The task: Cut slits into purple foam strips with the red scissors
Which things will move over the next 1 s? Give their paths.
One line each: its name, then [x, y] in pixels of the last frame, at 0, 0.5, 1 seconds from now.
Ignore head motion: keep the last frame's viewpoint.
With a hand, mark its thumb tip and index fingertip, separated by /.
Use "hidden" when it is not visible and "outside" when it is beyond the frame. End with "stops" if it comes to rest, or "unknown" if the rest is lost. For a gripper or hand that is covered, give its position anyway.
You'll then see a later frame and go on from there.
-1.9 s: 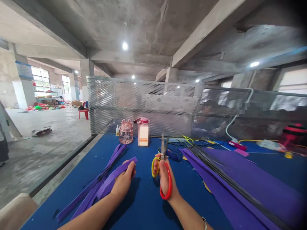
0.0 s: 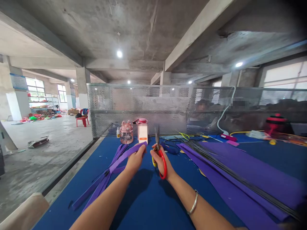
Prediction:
red and yellow scissors: [158, 152] [145, 163] [147, 162]
left hand: [145, 146]/[146, 152] [138, 145]/[140, 153] [141, 147]/[142, 156]
right hand: [150, 150]/[152, 149] [146, 164]/[139, 164] [147, 164]/[139, 162]

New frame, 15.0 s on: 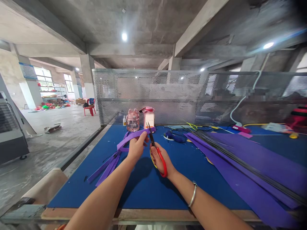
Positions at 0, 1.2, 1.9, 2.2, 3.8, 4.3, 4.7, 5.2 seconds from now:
purple foam strip: [133, 135] [134, 136] [134, 135] [135, 136] [122, 131] [130, 141] [127, 137] [128, 138]
left hand: [148, 131]/[148, 138] [148, 131]/[148, 139] [148, 131]/[148, 139] [149, 133]/[150, 141] [122, 124]/[120, 120] [146, 130]/[150, 137] [152, 128]/[151, 135] [151, 130]/[151, 138]

